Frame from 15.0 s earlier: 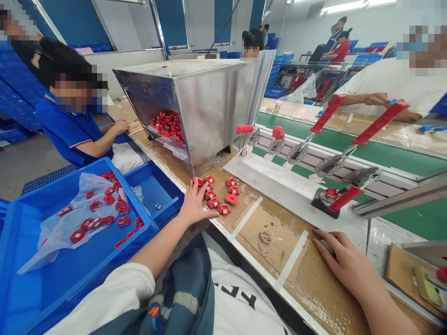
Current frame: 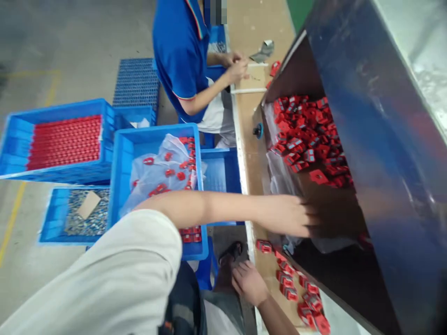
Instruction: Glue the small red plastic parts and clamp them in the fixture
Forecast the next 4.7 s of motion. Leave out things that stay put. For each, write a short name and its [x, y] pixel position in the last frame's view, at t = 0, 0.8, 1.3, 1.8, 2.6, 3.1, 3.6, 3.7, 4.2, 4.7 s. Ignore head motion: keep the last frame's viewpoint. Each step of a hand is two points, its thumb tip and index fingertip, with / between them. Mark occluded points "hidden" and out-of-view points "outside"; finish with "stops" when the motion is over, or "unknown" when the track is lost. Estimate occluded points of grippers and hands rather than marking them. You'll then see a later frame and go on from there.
handful of red plastic parts: hidden [177, 235] [181, 230] [177, 225] [257, 208] hidden hidden hidden hidden hidden
handful of red plastic parts: hidden hidden hidden [200, 229] [200, 229] [196, 232] [193, 229] [191, 227] [240, 217] hidden
handful of red plastic parts: hidden hidden [164, 185] [167, 187] [172, 190] [167, 192] [168, 195] [163, 196] [163, 193] [221, 188]
right hand: [233, 274]/[233, 280] [176, 247]/[181, 228] [180, 240]/[179, 227] [173, 227]/[170, 228] [260, 214]/[258, 201] [173, 233]/[174, 229] [186, 235]/[183, 237] [186, 232]/[183, 233] [244, 218]/[239, 198] [196, 235]/[187, 229]

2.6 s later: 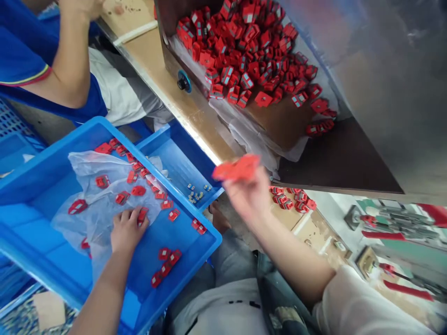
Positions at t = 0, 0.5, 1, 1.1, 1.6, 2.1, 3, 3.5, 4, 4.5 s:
white mesh cloth: [105, 203] [105, 203] [105, 203] [105, 203] [105, 203] [105, 203] [111, 211] [114, 208] [103, 211] [98, 215]
handful of red plastic parts: [199, 226] [197, 230] [193, 228] [190, 229] [226, 187] hidden hidden hidden hidden hidden
handful of red plastic parts: [140, 216] [135, 222] [140, 223] [135, 229] [132, 228] [188, 176] hidden hidden hidden hidden
handful of red plastic parts: [170, 256] [170, 256] [170, 256] [170, 256] [170, 256] [170, 256] [170, 256] [172, 261] [172, 256] [179, 243]
left hand: [144, 216]/[139, 209] [144, 218]/[141, 210] [146, 226]/[147, 218] [144, 228]/[144, 220] [140, 225]/[140, 218] [190, 167]/[182, 157] [105, 255]/[95, 247] [112, 252]/[103, 240] [109, 259]/[115, 243] [107, 272]/[115, 254]
right hand: [246, 174]/[233, 161] [176, 253]/[174, 248] [190, 239]/[188, 243] [188, 237]/[187, 240] [233, 188]/[213, 172] [199, 243]/[186, 244] [166, 230]/[161, 228] [173, 272]/[161, 262] [165, 269]/[165, 267] [178, 260]/[177, 261]

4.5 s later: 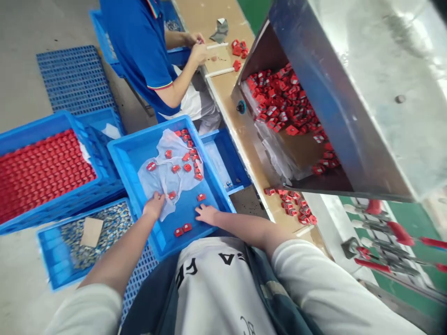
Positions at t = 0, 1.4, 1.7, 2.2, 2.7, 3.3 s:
small red plastic part: [172, 195] [172, 195] [172, 195] [169, 194] [258, 153] hidden
left hand: [160, 206]/[164, 199] [191, 228]/[184, 225] [188, 231]/[184, 227] [189, 233]/[188, 227] stops
right hand: [201, 219]/[199, 221] [252, 167]/[253, 154] [202, 202]/[197, 202] [166, 202]/[164, 203] [262, 150]/[260, 151] [174, 178]/[172, 167]

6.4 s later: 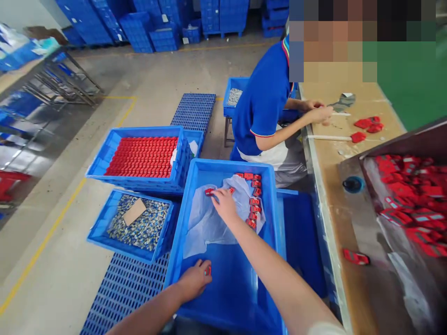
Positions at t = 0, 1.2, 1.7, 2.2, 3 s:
white mesh cloth: [220, 216] [220, 216] [220, 216] [220, 216] [210, 214]
handful of red plastic parts: [207, 270] hidden [312, 292] hidden hidden
small red plastic part: [210, 192] [263, 195] hidden hidden hidden
right hand: [216, 199]/[213, 195] [279, 195]/[278, 190] [386, 303]/[346, 275] unknown

